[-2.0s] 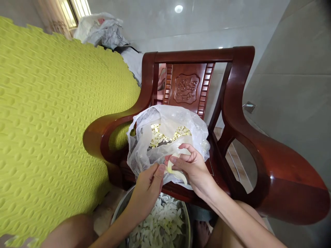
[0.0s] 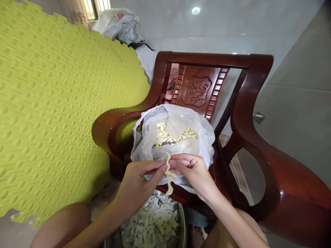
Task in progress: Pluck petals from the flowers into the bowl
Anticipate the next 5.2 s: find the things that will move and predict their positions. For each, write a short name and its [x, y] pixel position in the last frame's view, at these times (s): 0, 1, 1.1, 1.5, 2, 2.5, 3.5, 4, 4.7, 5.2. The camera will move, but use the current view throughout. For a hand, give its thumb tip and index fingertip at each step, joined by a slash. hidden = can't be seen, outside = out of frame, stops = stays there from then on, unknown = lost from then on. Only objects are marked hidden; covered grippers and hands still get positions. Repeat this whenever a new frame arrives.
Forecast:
white and yellow flower cluster: [169, 174] [172, 176] [170, 177] [166, 172] [168, 173] [166, 169] [170, 164] [162, 163] [167, 180] [167, 173]
left hand: [167, 168]/[172, 169] [171, 173]/[175, 168] [170, 172]/[174, 168] [166, 168]/[170, 169] [165, 173]/[169, 169] [162, 166]/[165, 162] [168, 162]/[169, 162] [160, 155]/[157, 156] [145, 143]/[143, 142] [160, 162]/[154, 170]
right hand: [170, 162]/[167, 159] [169, 167]/[167, 163] [169, 167]/[167, 164] [166, 164]/[164, 158] [167, 165]/[172, 152] [169, 162]/[184, 158] [176, 164]/[175, 159] [179, 171]/[170, 171] [171, 173]/[168, 177] [172, 164]/[170, 168]

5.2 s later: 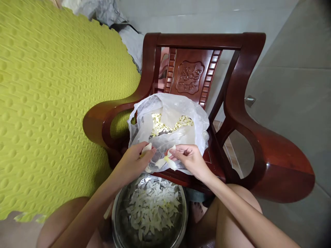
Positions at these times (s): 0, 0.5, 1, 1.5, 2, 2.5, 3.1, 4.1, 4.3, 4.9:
white and yellow flower cluster: [165, 159] [163, 160] [164, 161] [161, 159] [131, 145] [147, 169] [160, 165] [154, 147] [121, 137] [152, 153]
left hand: [157, 149]/[153, 158] [160, 159]/[158, 157] [164, 163]/[158, 144] [173, 164]/[163, 151] [138, 144]/[135, 146] [155, 150]/[150, 156] [168, 154]/[165, 159] [143, 132]/[137, 143] [125, 124]/[122, 134] [155, 141]/[151, 143]
right hand: [169, 150]/[167, 154] [164, 151]/[168, 155] [168, 153]/[170, 157] [174, 166]/[167, 164] [181, 160]/[182, 164] [169, 161]/[165, 162] [168, 150]/[166, 157] [178, 144]/[178, 146] [191, 140]/[194, 140] [162, 164]/[164, 155]

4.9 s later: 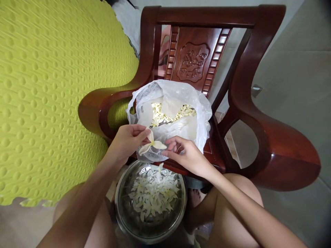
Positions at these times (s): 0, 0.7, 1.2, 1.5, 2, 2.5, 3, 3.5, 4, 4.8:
white and yellow flower cluster: [152, 143] [162, 147] [167, 153] [165, 151] [166, 149] [167, 146] [166, 147] [173, 146] [169, 147] [162, 149]
left hand: [155, 130]/[152, 132] [165, 142]/[159, 128] [169, 144]/[166, 132] [167, 141]/[163, 134] [169, 140]/[172, 141] [165, 141]/[168, 132] [168, 140]/[162, 139] [162, 143]/[161, 150] unknown
right hand: [162, 154]/[164, 145] [168, 140]/[168, 138] [168, 144]/[167, 145] [168, 140]/[166, 144] [167, 140]/[166, 145] [169, 138]/[168, 143] [171, 142]/[172, 150] [177, 137]/[181, 146] [212, 116]/[214, 121] [169, 142]/[165, 140]

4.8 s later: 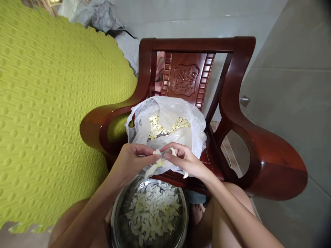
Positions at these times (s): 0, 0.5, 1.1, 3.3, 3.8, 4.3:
white and yellow flower cluster: [158, 162] [154, 145] [139, 147] [160, 166] [160, 166] [161, 160]
left hand: [162, 157]/[158, 158] [151, 145]/[148, 145] [141, 142]/[139, 144] unknown
right hand: [164, 155]/[161, 154] [184, 144]/[189, 154] [160, 178]/[158, 175] [159, 157]/[159, 147] [156, 161]/[166, 152] [159, 154]/[162, 150]

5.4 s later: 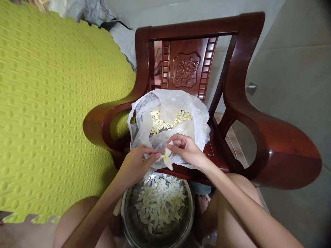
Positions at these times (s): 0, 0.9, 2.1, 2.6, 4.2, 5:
white and yellow flower cluster: [166, 156] [177, 151] [169, 155] [157, 158] [156, 156] [169, 153]
left hand: [162, 154]/[162, 155] [174, 157]/[175, 160] [166, 159]/[165, 155] [156, 151]/[158, 151] [159, 152]/[156, 156] unknown
right hand: [166, 145]/[168, 144] [180, 139]/[182, 138] [166, 146]/[163, 150] [152, 152]/[160, 159] [160, 151]/[157, 155] [174, 144]/[175, 147]

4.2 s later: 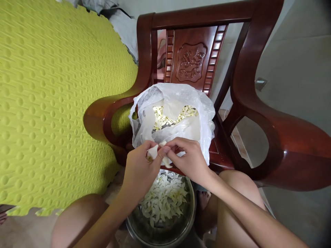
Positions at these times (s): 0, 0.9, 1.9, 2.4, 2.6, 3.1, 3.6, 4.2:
white and yellow flower cluster: [161, 154] [174, 150] [170, 164] [168, 166] [167, 165] [168, 169] [167, 170] [169, 167]
right hand: [165, 149]/[163, 153] [180, 142]/[181, 145] [165, 158]/[157, 154] [166, 159]/[159, 156] [166, 159]/[156, 156] [165, 160]/[157, 158] [164, 161]/[157, 161] [165, 158]/[155, 158]

